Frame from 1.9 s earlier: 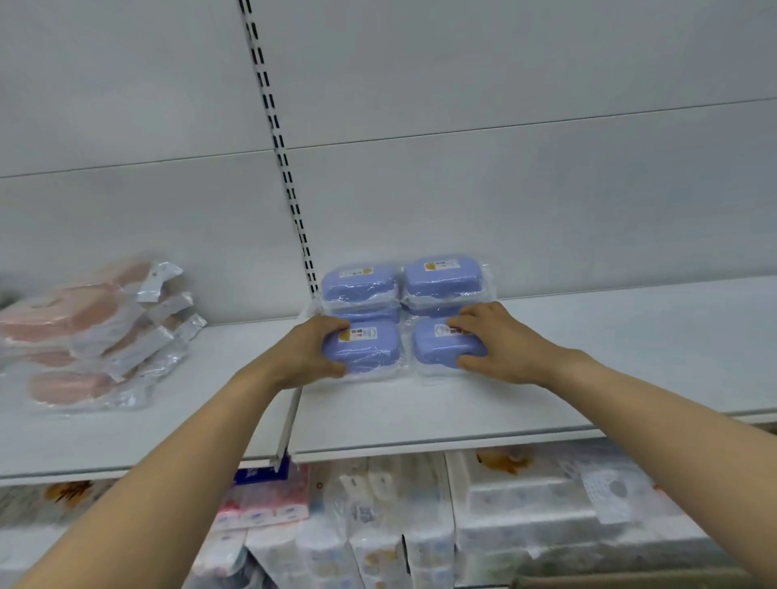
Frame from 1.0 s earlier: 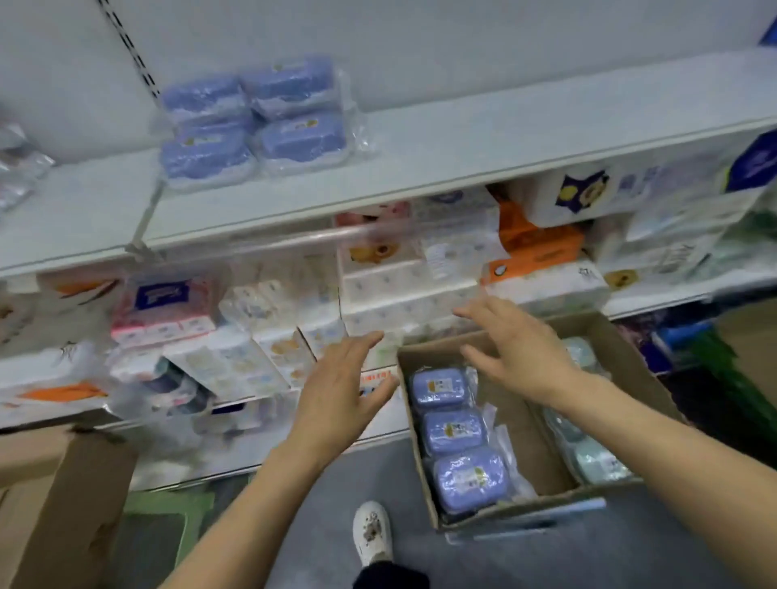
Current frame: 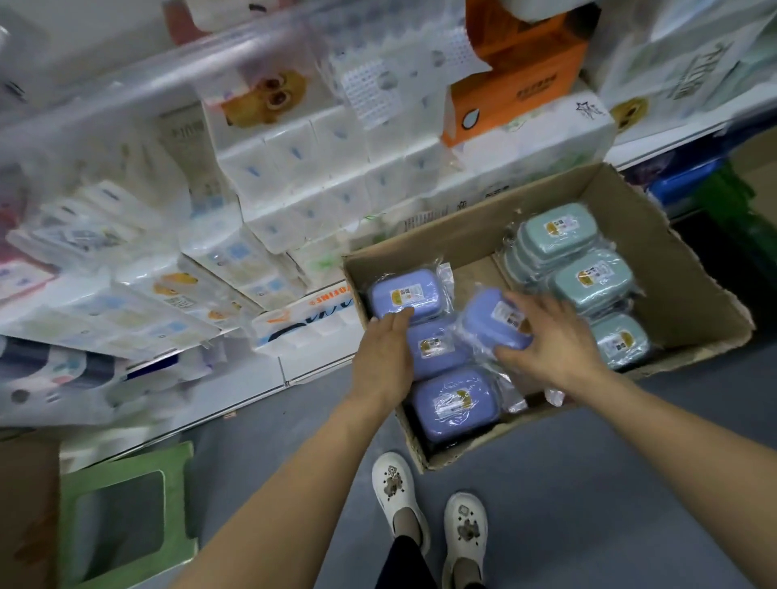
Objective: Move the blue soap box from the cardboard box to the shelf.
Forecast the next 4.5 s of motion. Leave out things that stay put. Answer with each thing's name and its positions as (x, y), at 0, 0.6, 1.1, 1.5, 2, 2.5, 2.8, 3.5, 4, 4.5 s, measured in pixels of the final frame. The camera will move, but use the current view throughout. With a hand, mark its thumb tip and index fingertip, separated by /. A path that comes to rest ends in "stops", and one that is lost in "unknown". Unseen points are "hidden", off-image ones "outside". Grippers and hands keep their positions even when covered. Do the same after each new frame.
blue soap box: (433, 347) (440, 316) (175, 237) outside outside hidden outside outside outside outside
blue soap box: (495, 321) (529, 299) (399, 139) hidden outside hidden hidden outside outside outside
left hand: (398, 346)/(407, 304) (448, 351)/(415, 285) (227, 226)/(121, 137) unknown
right hand: (494, 350)/(507, 294) (510, 316)/(545, 273) (396, 217)/(413, 107) outside outside unknown

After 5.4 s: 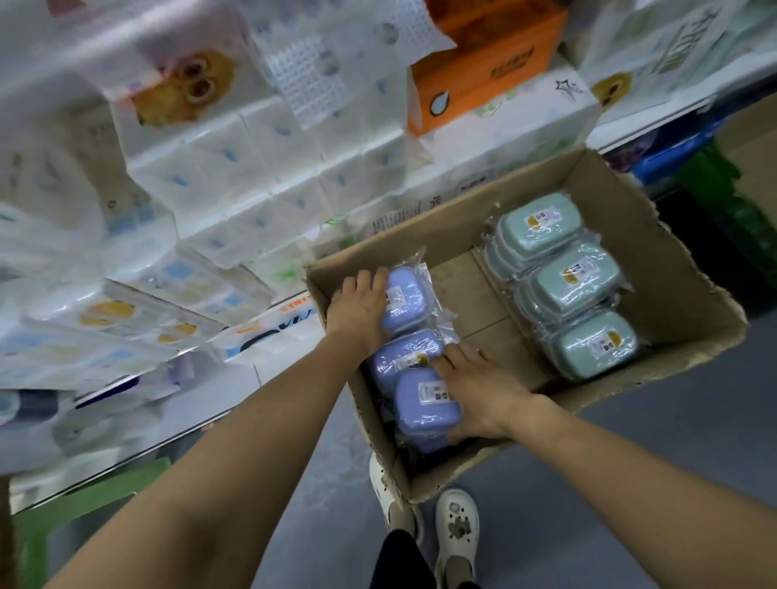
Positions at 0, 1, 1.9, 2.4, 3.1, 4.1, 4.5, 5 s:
blue soap box: hidden (380, 313) (380, 313) (380, 313) (380, 313) (380, 313) (380, 313) (397, 301)

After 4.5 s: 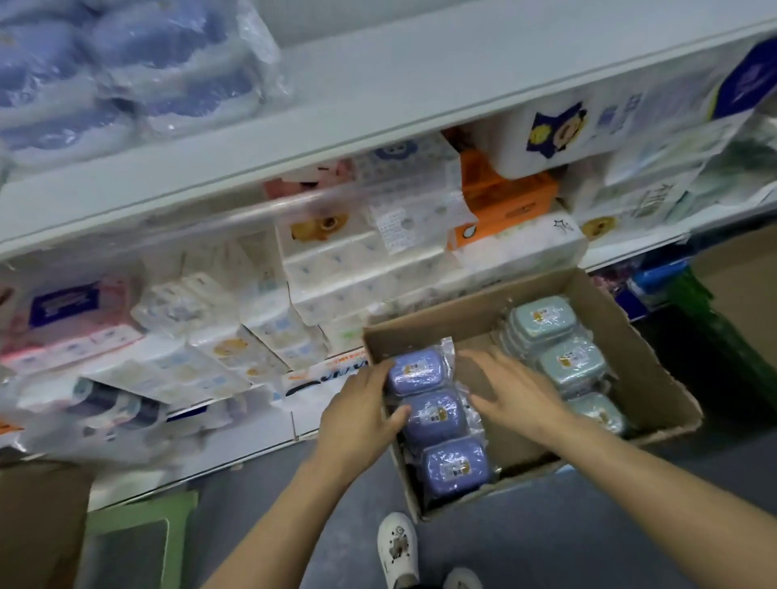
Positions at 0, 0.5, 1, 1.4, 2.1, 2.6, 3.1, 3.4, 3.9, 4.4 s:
blue soap box: (416, 372) (427, 367) (425, 366) (424, 361) (366, 347) outside outside outside outside outside
blue soap box: (433, 417) (427, 417) (432, 419) (466, 412) (482, 358) (236, 67) outside outside outside outside
left hand: (407, 403)/(395, 357) (415, 379)/(419, 349) (417, 394)/(416, 340) (418, 397)/(403, 333) (380, 388)/(331, 309) (10, 197)/outside outside outside outside outside
right hand: (467, 391)/(457, 346) (448, 429)/(432, 388) (461, 450)/(446, 397) (481, 437)/(472, 376) (500, 401)/(495, 319) (284, 141)/(272, 35) outside outside outside (125, 2)/outside

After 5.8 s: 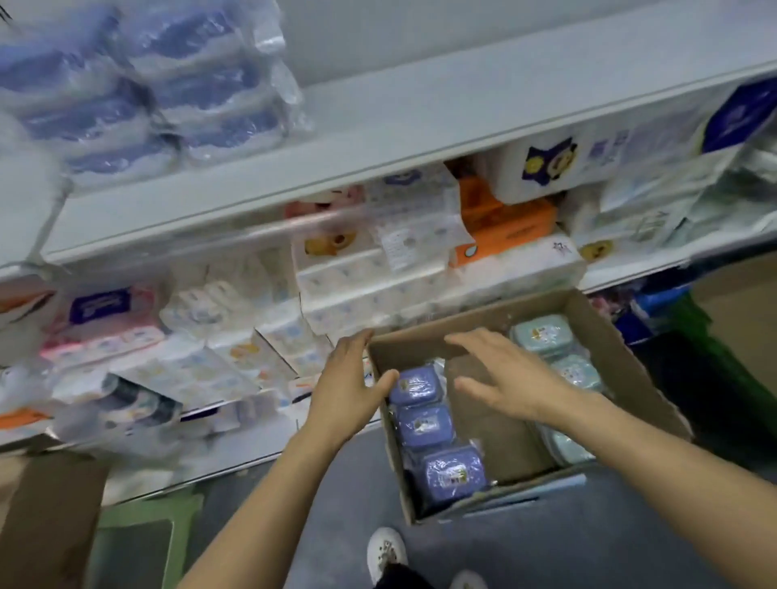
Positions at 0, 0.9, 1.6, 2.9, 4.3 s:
blue soap box: (425, 425) (425, 425) (421, 430) (347, 341) outside
blue soap box: (453, 474) (431, 490) (467, 414) (451, 304) outside
left hand: (394, 372)/(373, 328) (383, 427)/(365, 405) (418, 440)/(415, 405) (367, 334)/(330, 280) (51, 1)/outside
right hand: (455, 377)/(446, 331) (444, 500)/(440, 459) (470, 419)/(483, 425) (457, 305)/(456, 300) outside

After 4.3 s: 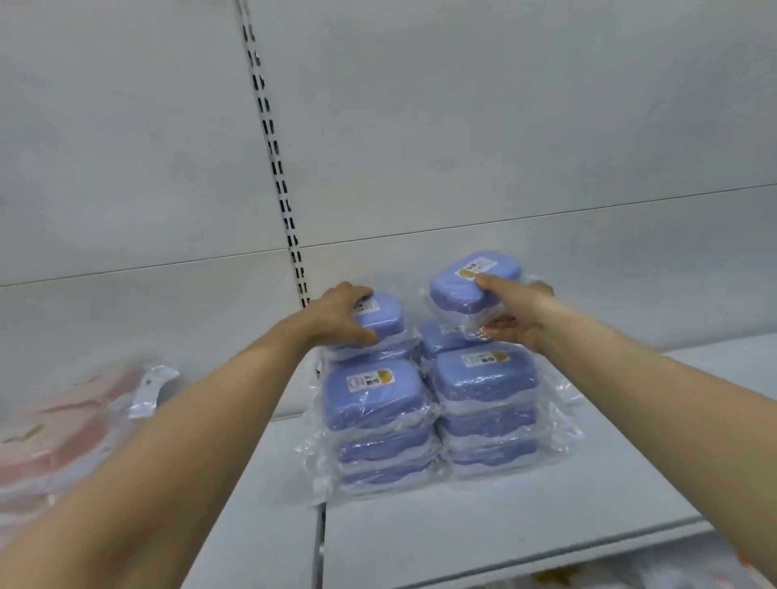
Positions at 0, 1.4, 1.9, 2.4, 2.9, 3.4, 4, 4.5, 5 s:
blue soap box: (475, 284) (460, 310) stops
blue soap box: outside outside outside outside outside outside outside (396, 479) (368, 380)
blue soap box: outside outside outside outside outside outside outside (512, 345) (508, 357)
left hand: (377, 341)/(369, 294) (621, 488)/(570, 407) outside outside outside outside outside (407, 455)/(338, 437) (356, 349)/(326, 377)
right hand: (472, 277)/(500, 292) (655, 466)/(627, 398) outside outside outside outside outside (520, 370)/(491, 302) (460, 363)/(443, 297)

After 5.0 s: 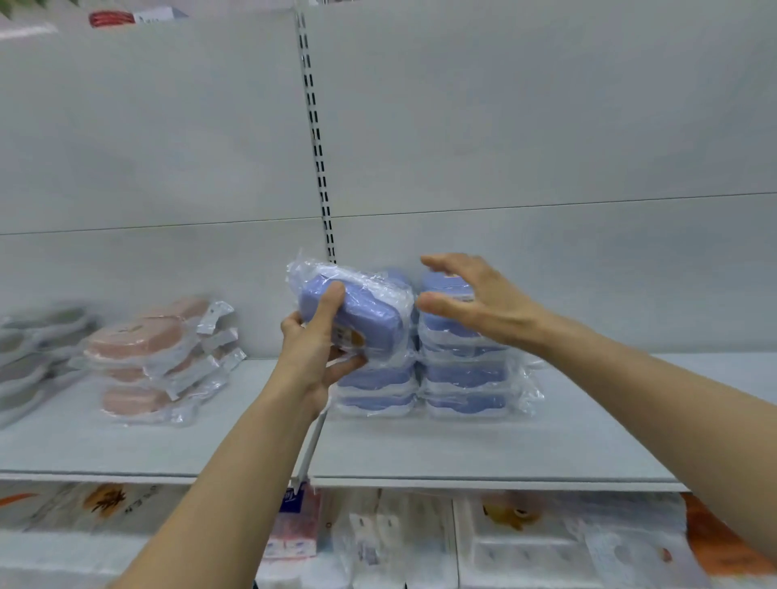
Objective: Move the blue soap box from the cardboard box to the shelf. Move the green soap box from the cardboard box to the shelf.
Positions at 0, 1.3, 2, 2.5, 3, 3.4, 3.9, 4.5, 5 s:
blue soap box: (353, 313) (378, 306) (360, 305) stops
green soap box: outside outside outside outside outside outside outside (687, 412) (696, 390)
left hand: (342, 285)/(327, 310) (392, 322)/(384, 286) (644, 477)/(603, 397) outside outside outside outside (718, 462)/(645, 379) (707, 418)/(659, 361)
right hand: (416, 304)/(420, 259) (458, 330)/(449, 290) (693, 484)/(692, 414) outside outside outside outside outside outside

